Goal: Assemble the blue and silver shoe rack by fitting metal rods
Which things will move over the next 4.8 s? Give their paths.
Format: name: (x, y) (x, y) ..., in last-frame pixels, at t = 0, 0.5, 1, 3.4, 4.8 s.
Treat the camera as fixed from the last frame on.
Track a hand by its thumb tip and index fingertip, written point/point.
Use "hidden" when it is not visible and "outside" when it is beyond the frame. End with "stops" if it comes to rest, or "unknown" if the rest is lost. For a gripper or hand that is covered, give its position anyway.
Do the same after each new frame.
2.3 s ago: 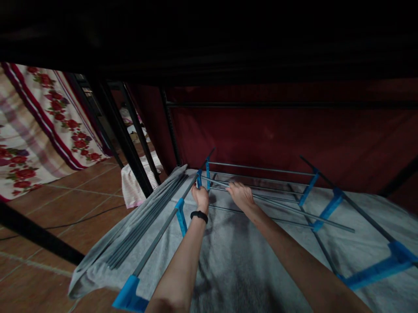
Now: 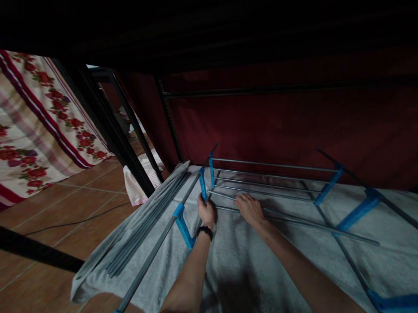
silver metal rod: (278, 214) (276, 201) (276, 192) (265, 184) (265, 183)
blue and silver shoe rack frame: (265, 217) (266, 217) (266, 216) (275, 214) (263, 213)
left hand: (206, 201)/(202, 191) (205, 180)/(201, 174) (203, 180)/(202, 176) (293, 198)/(301, 193) (308, 195)/(310, 190)
right hand: (236, 202)/(236, 203) (235, 190)/(236, 190) (235, 186)/(236, 186) (256, 206)/(246, 200) (374, 205)/(353, 190)

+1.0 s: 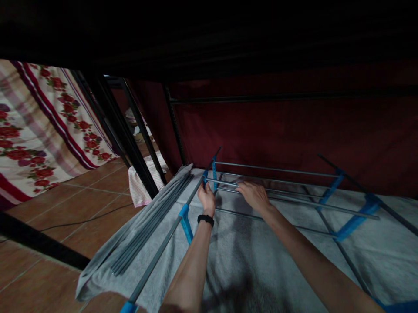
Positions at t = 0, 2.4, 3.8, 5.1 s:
silver metal rod: (278, 196) (267, 188) (267, 187) (263, 186)
blue and silver shoe rack frame: (268, 220) (277, 218) (265, 217) (265, 217)
left hand: (207, 183)/(206, 179) (295, 203)/(303, 198) (309, 199)/(312, 195) (366, 204)/(362, 202)
right hand: (238, 189)/(239, 190) (258, 209)/(248, 203) (375, 211)/(354, 196) (379, 207)/(364, 200)

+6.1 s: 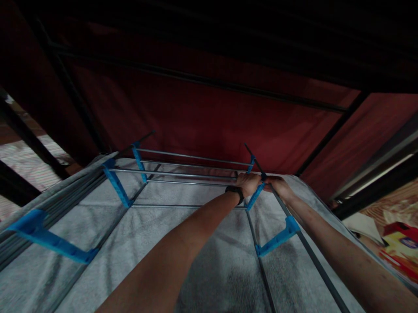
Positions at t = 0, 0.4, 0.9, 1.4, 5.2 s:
left hand: (262, 183)/(259, 184) (262, 183)/(259, 183) (261, 184)/(258, 185) (261, 184)/(257, 184) (249, 164)/(250, 165)
right hand: (264, 182)/(261, 181) (260, 179)/(257, 182) (261, 179)/(257, 182) (260, 181)/(256, 181) (250, 166)/(248, 160)

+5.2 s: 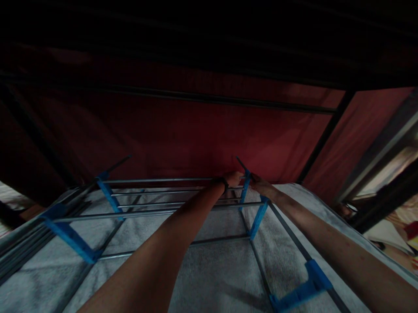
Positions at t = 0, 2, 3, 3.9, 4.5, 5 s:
blue and silver shoe rack frame: (180, 246) hidden (185, 252) (189, 250) (189, 252) (190, 247)
left hand: (245, 182)/(246, 182) (214, 176)/(216, 173) (86, 297)/(82, 279) (88, 283)/(94, 273) (89, 286)/(95, 275) (98, 272)/(95, 275)

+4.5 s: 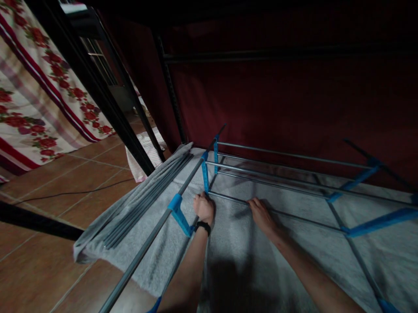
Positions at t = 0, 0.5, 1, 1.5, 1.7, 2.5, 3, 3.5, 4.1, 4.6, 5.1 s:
blue and silver shoe rack frame: (269, 210) (270, 208) (271, 206) (268, 205) (266, 205) (267, 203) (267, 204) (266, 203) (262, 203) stops
left hand: (206, 201)/(206, 197) (209, 196)/(206, 196) (209, 195)/(206, 196) (240, 204)/(242, 195) (242, 202)/(247, 199) (246, 202)/(247, 197) (260, 204)/(262, 201) (268, 206)/(272, 202) stops
right hand: (254, 208)/(246, 206) (257, 209)/(245, 203) (254, 207)/(245, 201) (251, 204)/(246, 201) (251, 206)/(246, 201) (347, 239)/(352, 234) (349, 237)/(348, 233) (348, 235)/(345, 232) (348, 234)/(345, 231) stops

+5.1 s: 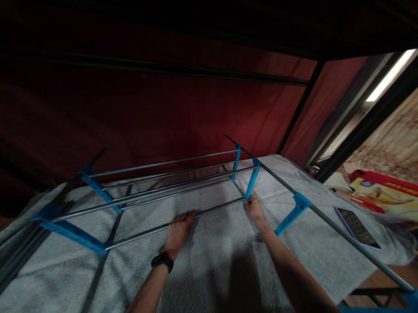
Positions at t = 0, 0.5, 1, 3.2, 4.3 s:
left hand: (190, 221)/(196, 213) (190, 221)/(196, 213) (189, 221)/(195, 213) (107, 258)/(109, 258) (108, 255)/(107, 259)

